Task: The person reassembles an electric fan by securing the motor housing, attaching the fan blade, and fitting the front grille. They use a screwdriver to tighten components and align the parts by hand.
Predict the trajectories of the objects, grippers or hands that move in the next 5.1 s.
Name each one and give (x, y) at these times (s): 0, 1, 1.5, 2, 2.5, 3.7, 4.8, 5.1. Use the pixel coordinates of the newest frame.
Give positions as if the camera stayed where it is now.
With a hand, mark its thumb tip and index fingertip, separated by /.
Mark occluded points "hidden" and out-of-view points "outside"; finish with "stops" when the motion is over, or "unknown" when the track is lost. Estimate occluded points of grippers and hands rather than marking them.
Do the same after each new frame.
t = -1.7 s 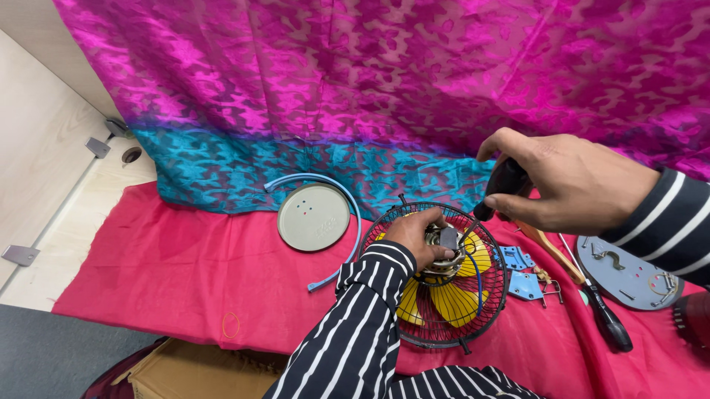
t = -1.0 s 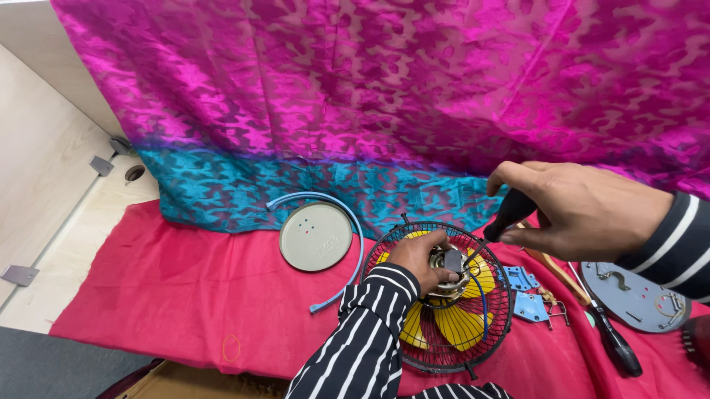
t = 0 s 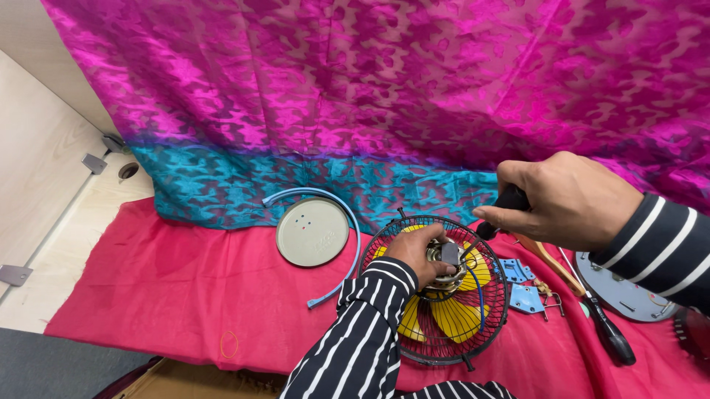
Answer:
caged fan with yellow blades: (435, 289) (435, 289) (435, 289) (435, 289) (435, 289) (435, 289) (435, 289) (424, 299)
black-handled screwdriver: (501, 212) (501, 216) (508, 209) (527, 203) (546, 238) (509, 265) (497, 274) (510, 276)
left hand: (453, 272)/(441, 244) (454, 273)/(443, 244) (454, 273)/(443, 245) (456, 272)/(457, 237) (468, 272)/(459, 242) (464, 257)/(441, 235) (350, 273)/(342, 284) (378, 268)/(347, 267)
right hand: (495, 221)/(519, 200) (505, 233)/(485, 203) (489, 227)/(492, 182) (517, 190)/(546, 183) (553, 233)/(546, 240) (534, 273)/(538, 263) (506, 279)/(515, 286) (481, 275)/(500, 284)

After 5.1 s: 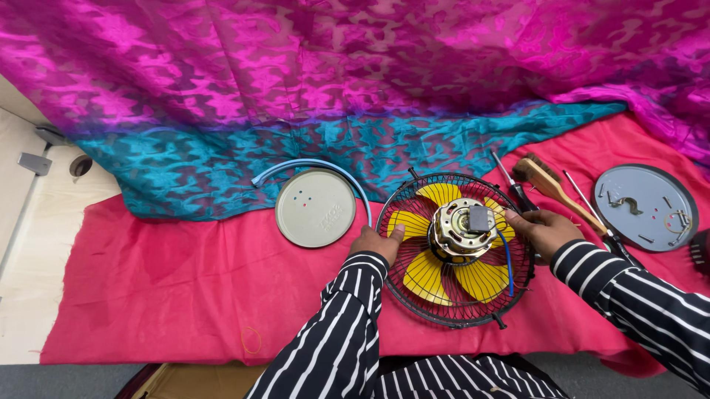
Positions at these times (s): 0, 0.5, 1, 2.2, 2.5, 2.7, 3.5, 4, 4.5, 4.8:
black and red motor housing: (701, 253) (701, 253) (701, 253) outside (607, 149) (590, 166) (493, 203) (474, 208) stops
left hand: (401, 227)/(364, 230) (402, 213)/(373, 212) (357, 239)/(346, 225) (428, 182)/(419, 170) (573, 186)/(529, 145) (613, 232)/(548, 133) (500, 249)/(459, 174) (472, 247)/(438, 188) (463, 253)/(430, 193) (462, 255)/(430, 181)
right hand: (512, 215)/(527, 220) (512, 228)/(534, 213) (563, 257)/(579, 248) outside (649, 170)/(635, 171) (604, 180)/(589, 182) (513, 219)/(498, 204) (479, 246)/(485, 165) (475, 250)/(486, 175) (513, 240)/(508, 178)

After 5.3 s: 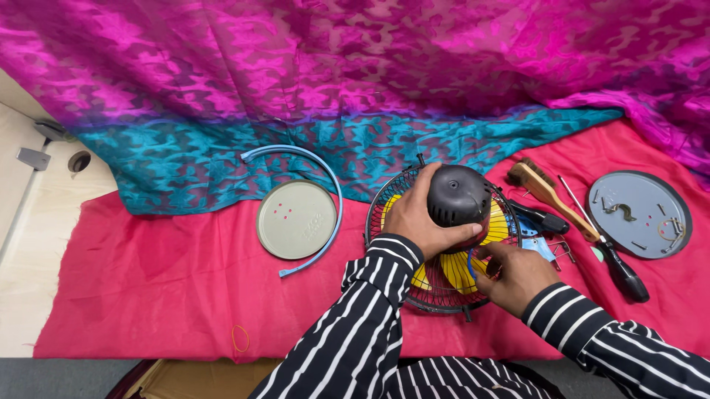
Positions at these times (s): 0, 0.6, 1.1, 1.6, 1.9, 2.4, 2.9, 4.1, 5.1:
black and red motor housing: (458, 203) (457, 202) (456, 205) (456, 201) (464, 202) (457, 200) (449, 172) (480, 180) (470, 205)
left hand: (479, 234)/(439, 161) (475, 226)/(434, 162) (476, 227)/(437, 164) (475, 225)/(432, 159) (480, 242)/(447, 166) (471, 234)/(445, 162) (459, 179)/(415, 137) (484, 152)/(436, 160) (478, 247)/(461, 168)
right hand: (475, 277)/(482, 254) (475, 247)/(476, 246) (500, 240)/(501, 233) (508, 240)/(508, 247) (479, 261)/(479, 251) (466, 293)/(451, 275) (523, 232)/(516, 226) (487, 206)/(494, 200) (494, 238)/(508, 182)

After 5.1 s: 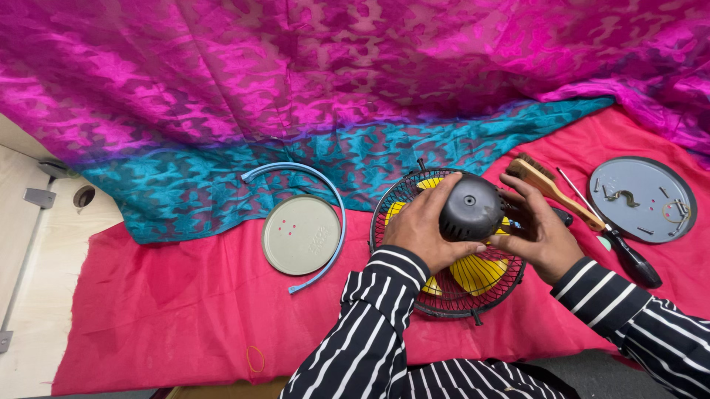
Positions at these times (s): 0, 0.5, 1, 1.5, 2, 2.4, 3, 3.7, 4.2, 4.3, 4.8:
caged fan with yellow blades: (448, 243) (448, 243) (448, 243) (448, 243) (448, 243) (448, 243) (446, 241) (459, 230) (479, 201) (489, 186) (529, 192)
black and red motor housing: (469, 208) (458, 217) (451, 220) (449, 217) (448, 217) (448, 216) (452, 216) (499, 189) (538, 161) (551, 153) hidden
left hand: (481, 250)/(456, 173) (454, 279)/(414, 196) (453, 279)/(411, 199) (464, 259)/(418, 191) (463, 257)/(417, 194) (460, 259)/(416, 193) (397, 230)/(361, 232) (428, 202)/(394, 205) (474, 138)/(429, 151) (498, 117)/(454, 122) (453, 126)/(385, 90)
right hand: (497, 239)/(505, 182) (474, 253)/(461, 176) (454, 261)/(470, 183) (472, 258)/(475, 175) (464, 252)/(462, 179) (476, 251)/(471, 184) (486, 249)/(490, 190) (500, 219)/(532, 160) (553, 171)/(564, 145) (560, 163)/(547, 148) (543, 178)/(520, 182)

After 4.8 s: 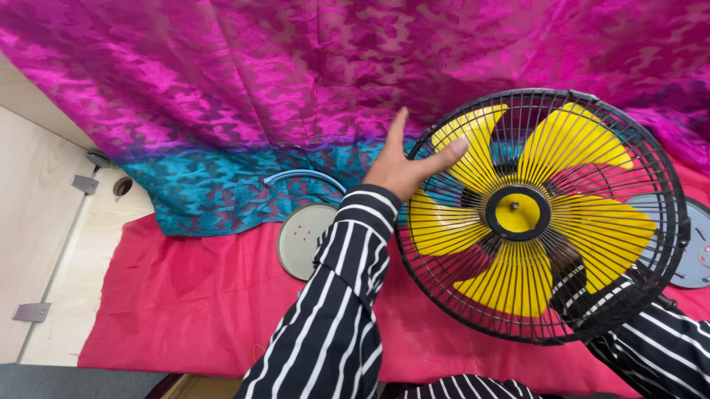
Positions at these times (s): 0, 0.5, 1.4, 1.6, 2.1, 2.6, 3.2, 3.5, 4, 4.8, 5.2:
caged fan with yellow blades: (532, 216) (491, 229) (481, 233) (479, 230) (480, 228) (482, 228) (482, 229) (476, 228) (470, 230) (478, 226) (479, 227)
small pale green cap: (603, 273) (603, 273) hidden hidden (610, 280) (631, 278) (503, 228) (478, 225) hidden hidden hidden
left hand: (460, 146)/(402, 109) (429, 206)/(411, 189) (419, 204)/(392, 192) (398, 205)/(372, 195) (406, 225)/(366, 219) (410, 225)/(369, 222) (430, 222)/(384, 213) (427, 221)/(386, 211) (424, 222)/(390, 210) (424, 218)/(405, 210) (418, 211)/(372, 198)
right hand: (551, 205)/(530, 208) (541, 220)/(515, 230) (615, 206)/(584, 215) (639, 234)/(632, 232) (606, 281)/(598, 271) (616, 280)/(616, 259) (497, 226)/(495, 202) (487, 226)/(483, 204) (481, 222)/(482, 210) (569, 191)/(556, 202) (583, 213)/(569, 210)

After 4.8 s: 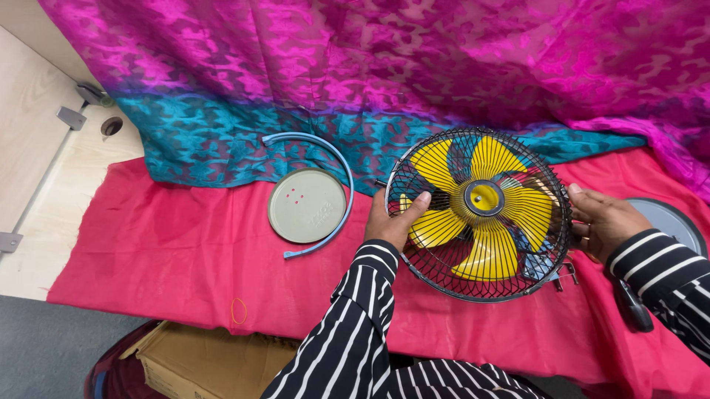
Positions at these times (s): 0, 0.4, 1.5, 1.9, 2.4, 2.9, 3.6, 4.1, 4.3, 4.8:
caged fan with yellow blades: (479, 212) (479, 213) (481, 217) (485, 225) (483, 224) (481, 221) (483, 209) (479, 210) stops
left hand: (427, 195)/(407, 186) (421, 189)/(374, 171) (384, 166)/(385, 164) (443, 163)/(416, 145) (458, 174)/(427, 137) (453, 171)/(416, 140) (445, 174)/(387, 167) (436, 194)/(372, 211) (437, 201)/(373, 226) (441, 205)/(383, 239)
right hand: (574, 189)/(558, 199) (584, 213)/(570, 209) (508, 186)/(550, 142) (523, 158)/(522, 144) (483, 145)/(466, 139) (543, 146)/(522, 152) (579, 204)/(557, 200) (580, 226)/(577, 212) (567, 240)/(557, 226) (548, 260)/(556, 252)

